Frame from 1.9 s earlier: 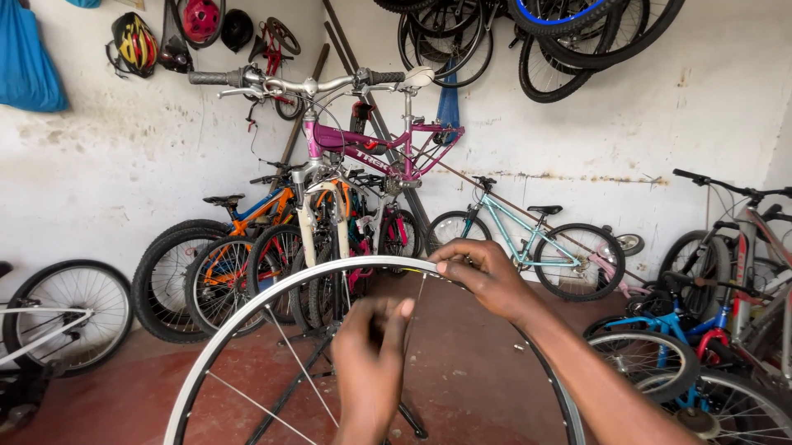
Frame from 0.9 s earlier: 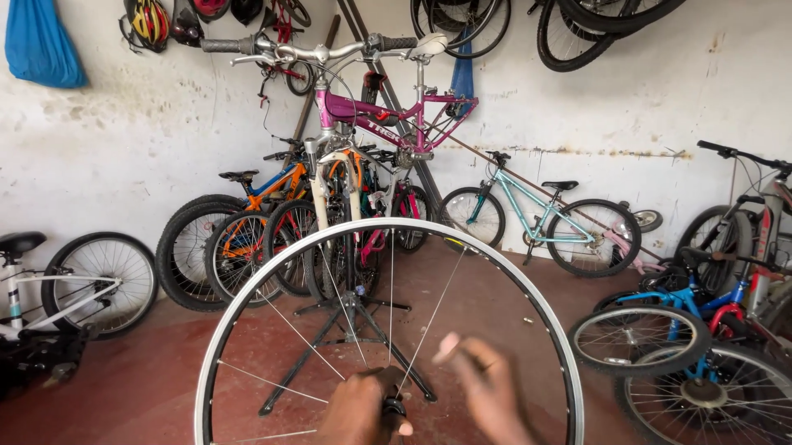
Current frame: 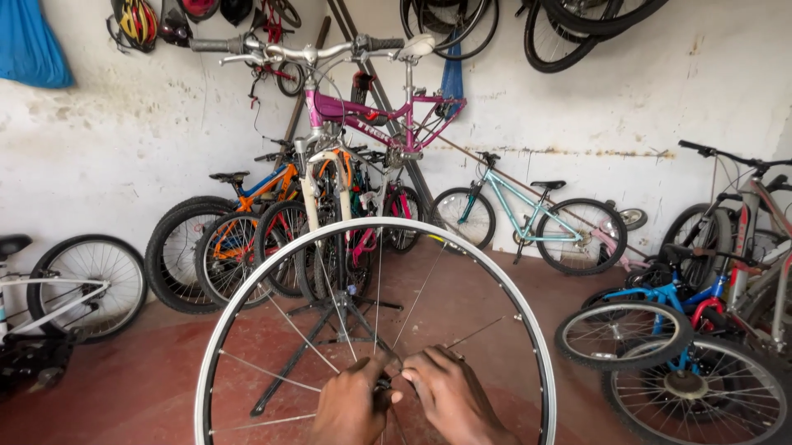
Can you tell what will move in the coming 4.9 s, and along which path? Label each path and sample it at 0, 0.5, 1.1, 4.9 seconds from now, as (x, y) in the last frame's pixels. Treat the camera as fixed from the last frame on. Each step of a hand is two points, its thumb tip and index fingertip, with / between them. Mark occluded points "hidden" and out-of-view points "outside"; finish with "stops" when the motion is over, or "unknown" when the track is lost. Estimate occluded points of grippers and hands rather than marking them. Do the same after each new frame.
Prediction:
partly laced silver bicycle wheel: (376, 381) (375, 369) (376, 364) (370, 350)
left hand: (392, 392)/(393, 364) (399, 373)/(389, 377) (396, 372)/(403, 357) unknown
right hand: (409, 372)/(405, 371) (438, 341)/(441, 342) (486, 296)/(470, 298) (430, 212)/(425, 208)

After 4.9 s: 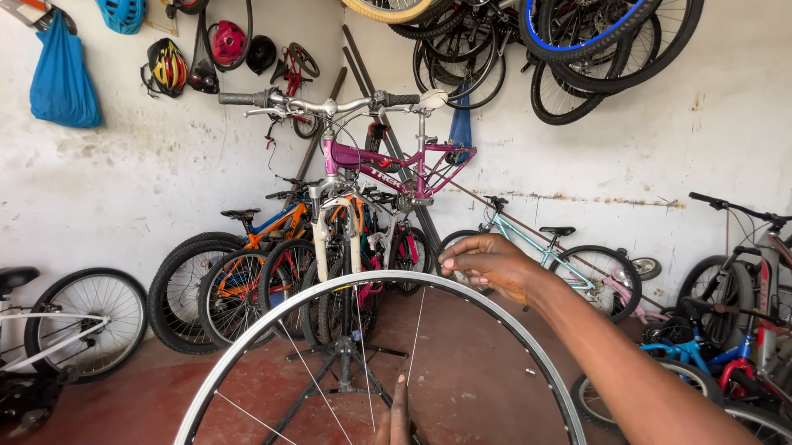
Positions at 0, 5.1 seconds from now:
right hand: (446, 267)/(441, 261) (432, 294)/(432, 281)

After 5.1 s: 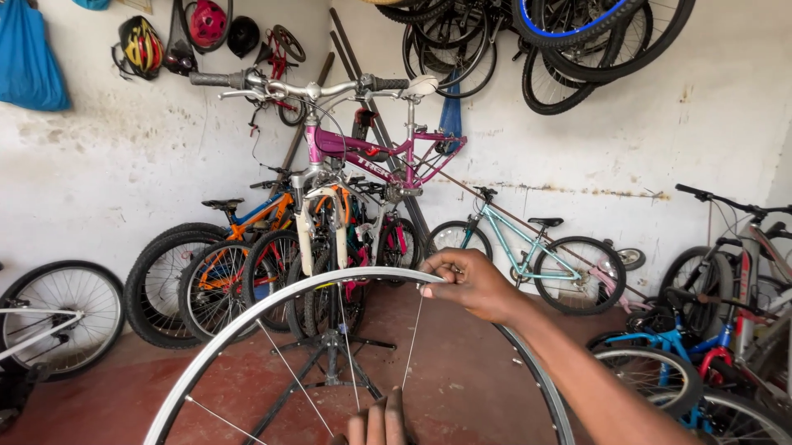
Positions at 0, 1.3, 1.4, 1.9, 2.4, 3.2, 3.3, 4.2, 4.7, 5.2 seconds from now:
partly laced silver bicycle wheel: (361, 420) (356, 434) stops
left hand: (399, 409)/(395, 391) (418, 304)/(428, 289) (418, 305)/(428, 290) (419, 304)/(425, 289) (415, 307)/(425, 290) (420, 300)/(422, 290) (426, 296)/(420, 295) (430, 291)/(425, 295) (428, 293)/(421, 291) (421, 297)/(431, 300)
right hand: (424, 290)/(423, 276) (428, 292)/(425, 276) (429, 292)/(427, 276) (427, 289)/(427, 278) (426, 292)/(428, 282) (429, 290)/(426, 278) (431, 288)/(426, 280) (438, 280)/(428, 279) stops

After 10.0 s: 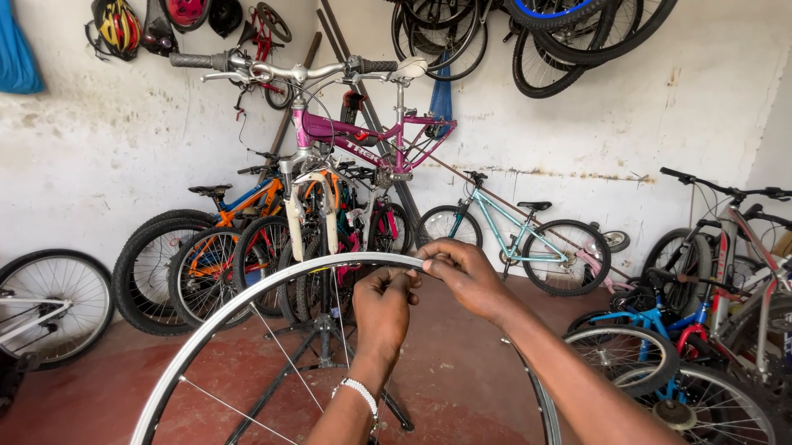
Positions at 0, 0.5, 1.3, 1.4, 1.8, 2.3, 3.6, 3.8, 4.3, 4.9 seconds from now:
partly laced silver bicycle wheel: (345, 410) (345, 412) (346, 411) (346, 410) (346, 412) (347, 414) (355, 441) outside outside (349, 434)
left hand: (411, 274)/(421, 280) (414, 274)/(413, 278) (411, 273)/(418, 279) (410, 271)/(423, 278) (419, 274)/(414, 277) (411, 274)/(426, 279) outside/(391, 398) outside/(394, 404) outside/(394, 407) (380, 443)/(372, 437)
right hand: (426, 259)/(412, 254) (425, 262)/(411, 256) (425, 261)/(412, 255) (426, 261)/(412, 255) (426, 262)/(412, 255) (430, 261)/(415, 253) (400, 390)/(394, 425) (395, 443)/(394, 443) outside (444, 365)/(436, 364)

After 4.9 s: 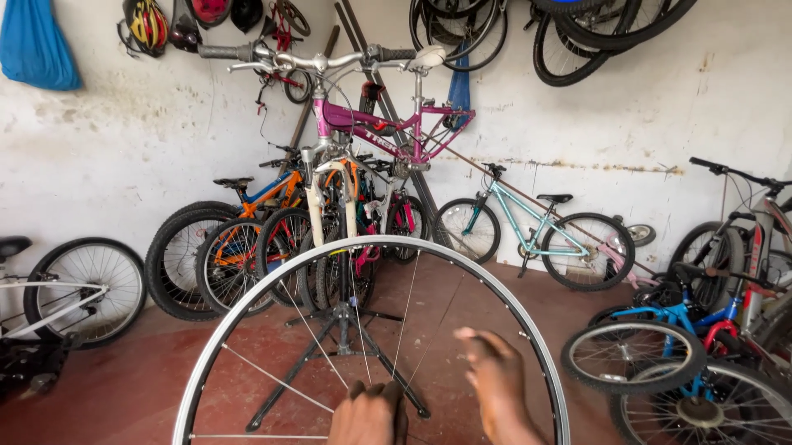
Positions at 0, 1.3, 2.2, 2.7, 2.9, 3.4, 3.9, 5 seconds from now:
partly laced silver bicycle wheel: (371, 402) (367, 390) (366, 388) (367, 386) (366, 385) (368, 386) (369, 388) (371, 378)
left hand: (401, 411)/(393, 406) (401, 401)/(407, 404) (400, 403)/(411, 407) (403, 402)/(412, 408) (404, 402)/(409, 409) (400, 401)/(409, 410) (401, 402)/(409, 405) (410, 388)/(409, 396)
right hand: (462, 341)/(455, 340) (485, 309)/(471, 300) (477, 298)/(478, 308) (476, 295)/(478, 306) (477, 294)/(476, 305) (480, 298)/(477, 307) (477, 296)/(476, 305) (485, 254)/(481, 248)

